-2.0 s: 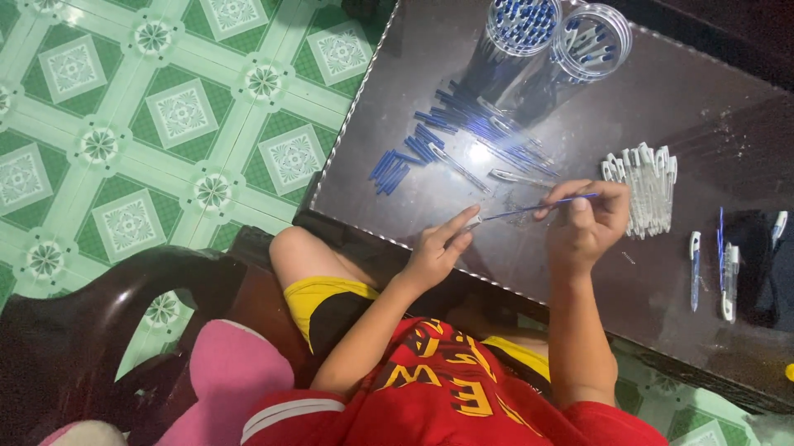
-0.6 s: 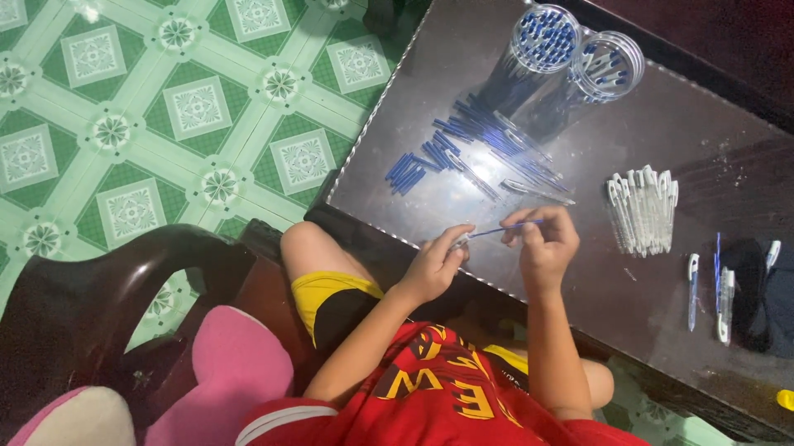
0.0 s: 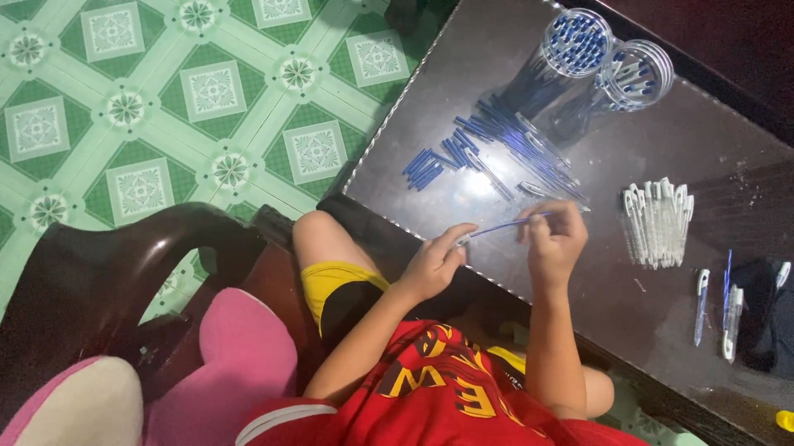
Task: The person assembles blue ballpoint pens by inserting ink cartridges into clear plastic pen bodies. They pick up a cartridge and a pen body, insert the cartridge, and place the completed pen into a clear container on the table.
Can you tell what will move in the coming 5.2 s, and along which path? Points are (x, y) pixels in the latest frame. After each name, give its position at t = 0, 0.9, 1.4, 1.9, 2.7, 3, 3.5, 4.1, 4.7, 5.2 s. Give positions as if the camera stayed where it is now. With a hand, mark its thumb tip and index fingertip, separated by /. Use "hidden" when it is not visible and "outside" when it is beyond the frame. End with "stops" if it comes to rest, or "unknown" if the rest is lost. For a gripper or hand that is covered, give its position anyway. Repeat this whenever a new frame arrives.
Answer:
clear pen body with white clip: (457, 244) (444, 238) (409, 219) (455, 219) (506, 243) (515, 249) (515, 257) (519, 278) (529, 288) (546, 292)
short blue pen plunger: hidden hidden hidden (503, 189) (555, 223) (561, 231) hidden hidden (571, 284) (583, 292)
left hand: (459, 249)/(475, 227) (455, 236)/(464, 226) (411, 218)/(420, 209) (460, 220)/(472, 209) (508, 247)/(529, 234) (514, 253)/(539, 241) (505, 265)/(533, 248) (504, 271)/(544, 270) (520, 280)/(562, 282) (535, 289)/(575, 286)
right hand: (533, 210)/(535, 212) (476, 209)/(469, 210) (451, 170)/(454, 168) (495, 196)/(501, 182) (536, 221)/(550, 221) (541, 232)/(576, 205) (547, 239)/(533, 224) (562, 272)/(545, 249) (578, 282)/(576, 278) (587, 289)/(590, 288)

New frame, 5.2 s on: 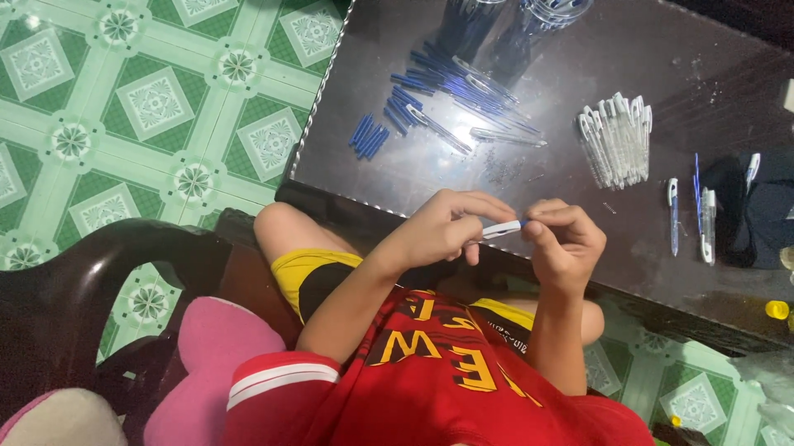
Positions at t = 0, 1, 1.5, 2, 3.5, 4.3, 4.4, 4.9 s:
clear pen body with white clip: (489, 233) (489, 230) (494, 51) hidden hidden hidden hidden hidden
clear pen body with white clip: hidden hidden hidden hidden (593, 149) (588, 161) (599, 158) (522, 193)
left hand: (473, 232)/(514, 220) (467, 228)/(510, 216) (501, 56)/outside unknown

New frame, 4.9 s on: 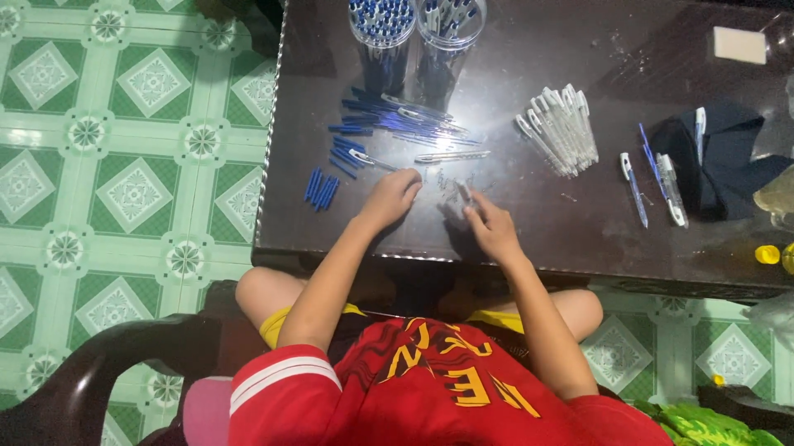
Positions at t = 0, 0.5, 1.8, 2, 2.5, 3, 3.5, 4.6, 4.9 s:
clear pen body with white clip: (471, 202) (444, 227) (484, 256) (503, 262) (503, 253) (497, 247) (497, 228) (460, 248) (440, 235)
thin blue ink cartridge: hidden hidden hidden hidden hidden hidden (458, 178) (437, 221) (429, 218)
left hand: (419, 184)/(422, 182) (420, 214)/(428, 211) (419, 148)/(420, 142) (414, 140)/(420, 138) (413, 150)/(418, 141) (409, 138)/(411, 139) (409, 158)/(411, 163) (413, 204)/(433, 201) (422, 217)/(437, 208)
right hand: (468, 208)/(468, 193) (444, 233)/(429, 221) (475, 226)/(477, 218) (498, 229)/(501, 222) (497, 217)/(501, 207) (488, 212)/(489, 204) (496, 208)/(496, 202) (452, 234)/(451, 226) (435, 223)/(432, 223)

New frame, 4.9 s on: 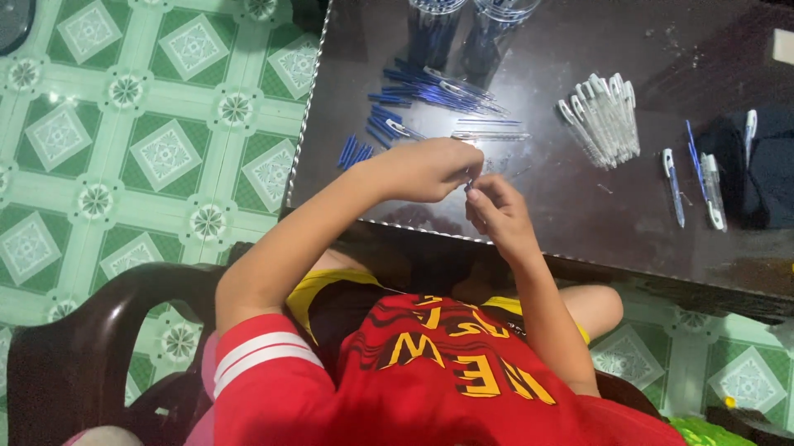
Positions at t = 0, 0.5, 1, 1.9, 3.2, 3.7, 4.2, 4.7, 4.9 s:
clear pen body with white clip: (476, 202) (480, 197) (472, 202) (452, 212) (458, 209) (454, 208) (453, 219) (456, 227) (454, 228)
thin blue ink cartridge: (469, 181) (466, 165) (454, 173) (427, 193) hidden hidden hidden hidden hidden
short blue pen plunger: hidden hidden (372, 166) (391, 175) (450, 197) (440, 194) (436, 197) (432, 196) (428, 193)
left hand: (464, 177)/(480, 169) (358, 146)/(351, 145) (367, 175)/(362, 172) (373, 167)/(380, 169) (448, 201)/(452, 184) (435, 189)/(438, 189) (433, 194)/(436, 194) (431, 194)/(434, 192) (430, 190)/(432, 188)
right hand: (473, 188)/(470, 189) (473, 180)/(472, 185) (462, 188)/(462, 193) (441, 204)/(441, 209) (448, 213)/(448, 174) (449, 208)/(445, 194) (457, 206)/(446, 210) (460, 215)/(445, 210) (458, 213)/(441, 206)

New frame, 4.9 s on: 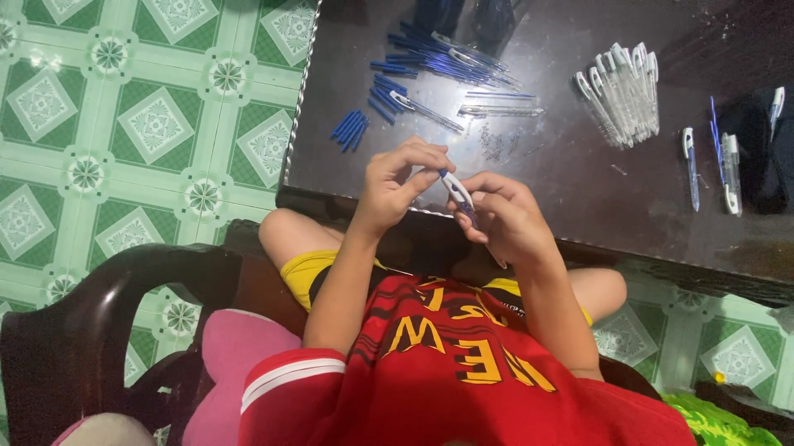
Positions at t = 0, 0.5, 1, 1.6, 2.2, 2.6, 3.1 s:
clear pen body with white clip: hidden hidden hidden (597, 94) (486, 173) (415, 222) (449, 214)
left hand: (446, 171)/(449, 168) (394, 154)/(394, 146) (366, 159)/(349, 142) (361, 158)/(338, 143) (430, 175)/(422, 156) (422, 182)/(422, 162) (461, 208)/(466, 190)
right hand: (473, 195)/(455, 186) outside outside (607, 118)/(622, 108) (529, 164)/(532, 162) (536, 165)/(543, 143) (490, 178)/(487, 178)

